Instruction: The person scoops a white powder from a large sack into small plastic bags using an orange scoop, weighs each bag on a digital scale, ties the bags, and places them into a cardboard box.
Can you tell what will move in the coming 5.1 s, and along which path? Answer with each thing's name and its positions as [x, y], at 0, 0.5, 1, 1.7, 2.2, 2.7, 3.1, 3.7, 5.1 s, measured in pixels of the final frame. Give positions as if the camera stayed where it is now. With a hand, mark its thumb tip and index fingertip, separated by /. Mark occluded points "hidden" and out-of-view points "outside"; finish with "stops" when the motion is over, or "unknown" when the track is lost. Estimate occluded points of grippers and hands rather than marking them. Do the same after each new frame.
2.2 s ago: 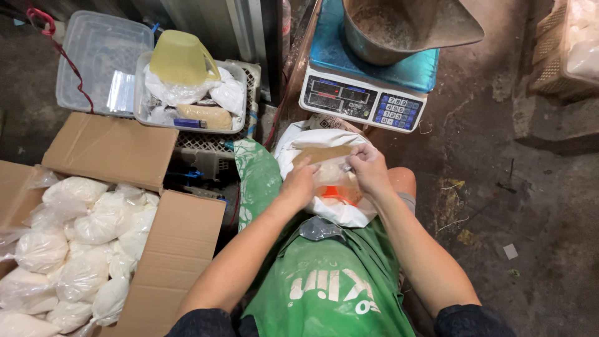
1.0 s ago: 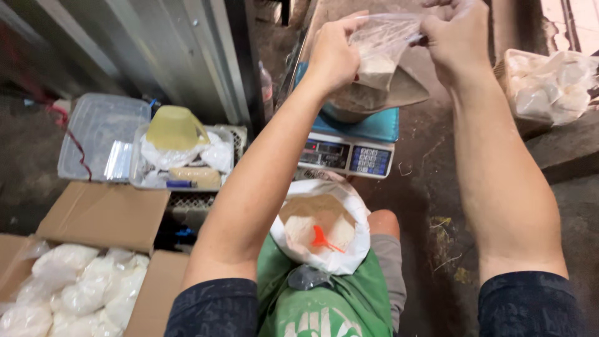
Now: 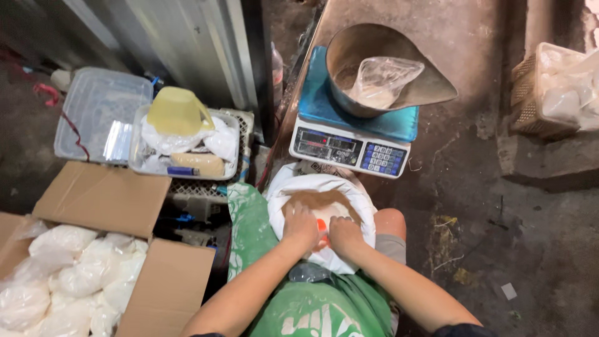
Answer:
small clear plastic bag of white powder: [382, 82] [382, 82] [382, 82] [360, 73] [235, 270] [247, 265] [247, 264] [252, 256] [268, 259]
left hand: [323, 235]/[308, 215] [284, 204]/[271, 186] [283, 207]/[266, 180] [227, 233]/[218, 209] [215, 279]/[209, 248] [230, 273]/[232, 264] [235, 292]/[231, 284] [271, 272]/[249, 245] [259, 260]/[264, 255]
right hand: [333, 232]/[336, 224] [329, 233]/[335, 233] [357, 165]/[368, 157] [398, 70]/[400, 71] [273, 260]/[270, 255] [275, 262]/[285, 252] [267, 288]/[250, 230] [254, 251]/[253, 250] [267, 208]/[255, 220]

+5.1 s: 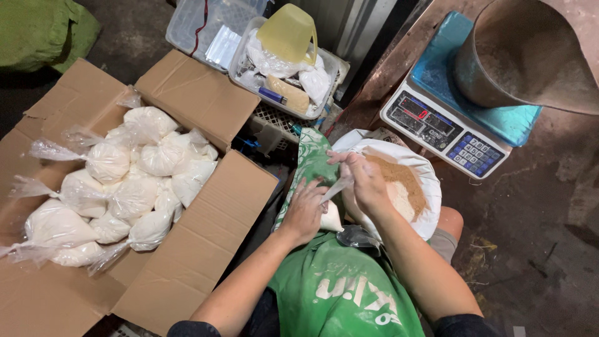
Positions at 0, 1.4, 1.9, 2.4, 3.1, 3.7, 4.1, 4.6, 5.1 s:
small clear plastic bag of white powder: [329, 208] [332, 200] [318, 207] [317, 208] [312, 204] [310, 197] [319, 199] [313, 195] [318, 194]
left hand: [319, 206]/[324, 204] [331, 198]/[335, 205] [326, 205]/[327, 198] [323, 224]/[321, 206] [314, 234]/[319, 199] [302, 204]/[306, 215] [314, 203]/[316, 201] [315, 207]/[319, 196] [314, 201]/[313, 187]
right hand: [351, 159]/[333, 167] [334, 164]/[322, 174] [324, 207]/[312, 189] [331, 202]/[324, 196] [333, 200]/[330, 196] [323, 212]/[325, 202] [321, 225]/[323, 212] [323, 211]/[322, 201] [321, 216]/[323, 203]

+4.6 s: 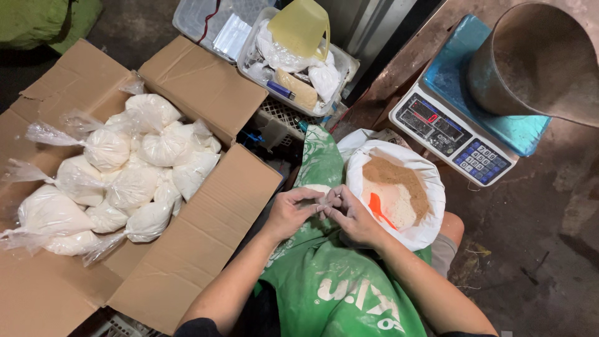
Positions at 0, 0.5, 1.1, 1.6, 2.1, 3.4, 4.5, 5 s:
small clear plastic bag of white powder: [318, 195] [323, 194] [316, 198] [323, 196] [316, 201] [324, 200] [114, 250] [114, 250]
left hand: [320, 207]/[324, 197] [318, 201]/[318, 187] [321, 208]/[319, 188] [319, 197]/[318, 185] [316, 199]/[304, 175] [312, 202]/[318, 201] [335, 174]/[343, 167] [375, 220]/[374, 200]
right hand: [326, 212]/[327, 202] [325, 217]/[328, 204] [326, 213]/[325, 197] [327, 198]/[334, 188] [323, 203]/[322, 193] [350, 173]/[352, 171] [327, 211]/[330, 178] [399, 228]/[403, 214]

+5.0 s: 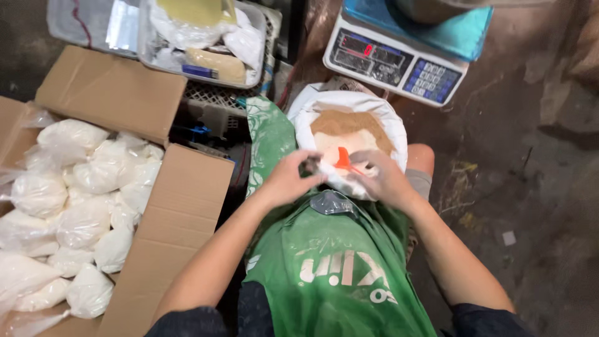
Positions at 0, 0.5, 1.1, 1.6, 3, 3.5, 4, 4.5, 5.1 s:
small clear plastic bag: hidden [330, 199] [337, 201] [337, 200] [397, 189] [383, 189] [367, 193] [345, 196] [344, 185]
left hand: [325, 179]/[321, 156] [321, 201]/[324, 189] [328, 209]/[326, 200] [340, 211]/[340, 194] [330, 212]/[328, 184] [318, 170]/[317, 149] [367, 237]/[368, 177] [331, 175]/[345, 176] [309, 164]/[318, 163]
right hand: [352, 176]/[354, 160] [348, 205]/[344, 199] [349, 200]/[356, 202] [346, 211]/[358, 207] [451, 150]/[445, 155] [443, 152]/[440, 153] [383, 168]/[382, 150] [362, 184]/[358, 149] [369, 173]/[372, 170]

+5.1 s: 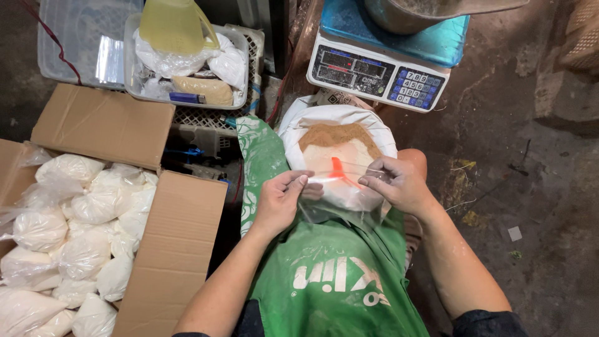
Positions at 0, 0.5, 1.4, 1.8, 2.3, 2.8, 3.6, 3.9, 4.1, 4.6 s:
small clear plastic bag: [341, 195] [337, 185] [321, 181] [334, 179] [336, 173] [347, 188] [360, 190] [333, 156] [328, 150] [323, 148]
orange plastic scoop: [338, 169] [338, 169] [338, 169] [338, 169] [338, 169] [338, 169] [338, 169] [338, 169] [335, 164] [335, 157]
left hand: [303, 177]/[313, 175] [305, 174]/[306, 187] [324, 179]/[315, 191] [329, 195]/[310, 205] [307, 181]/[300, 188] [318, 187]/[320, 183] [326, 203]/[346, 188] [299, 156]/[313, 138] [296, 150]/[310, 130] [294, 146]/[305, 129]
right hand: [365, 181]/[368, 178] [370, 164]/[371, 162] [325, 196]/[325, 191] [356, 173]/[353, 174] [364, 170]/[370, 167] [368, 173]/[375, 175] [394, 198]/[400, 193] [364, 161]/[363, 158] [340, 179]/[352, 176] [336, 159]/[336, 158]

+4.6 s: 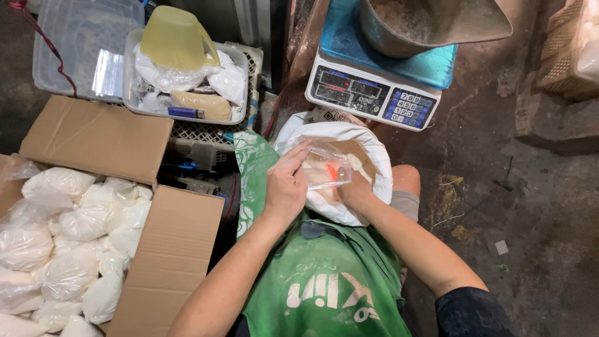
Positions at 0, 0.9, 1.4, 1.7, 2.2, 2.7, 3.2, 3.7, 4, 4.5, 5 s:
small clear plastic bag: [327, 167] [324, 162] [333, 163] [337, 165] [341, 163] [344, 169] [327, 152] [326, 150] [320, 151] [322, 152] [332, 146]
orange plastic scoop: [332, 172] [332, 178] [331, 181] [349, 182] [372, 175] [350, 168] [369, 173] hidden hidden hidden [339, 177]
left hand: [298, 165]/[309, 148] [296, 159]/[305, 140] [305, 142]/[314, 125] [311, 145]/[320, 128] [325, 156]/[336, 141] [342, 168]/[354, 153] [306, 145]/[317, 122] [304, 141]/[316, 118] [298, 143]/[308, 119] [302, 141]/[311, 116] [312, 137]/[323, 114]
right hand: [334, 175]/[333, 173] [315, 185]/[314, 175] [350, 190]/[350, 189] [371, 191]/[371, 190] [409, 186]/[406, 184] [362, 179]/[363, 175] [399, 188]/[400, 183] [320, 153]/[323, 149] [312, 163]/[309, 142] [324, 184]/[323, 185] [360, 185]/[360, 183]

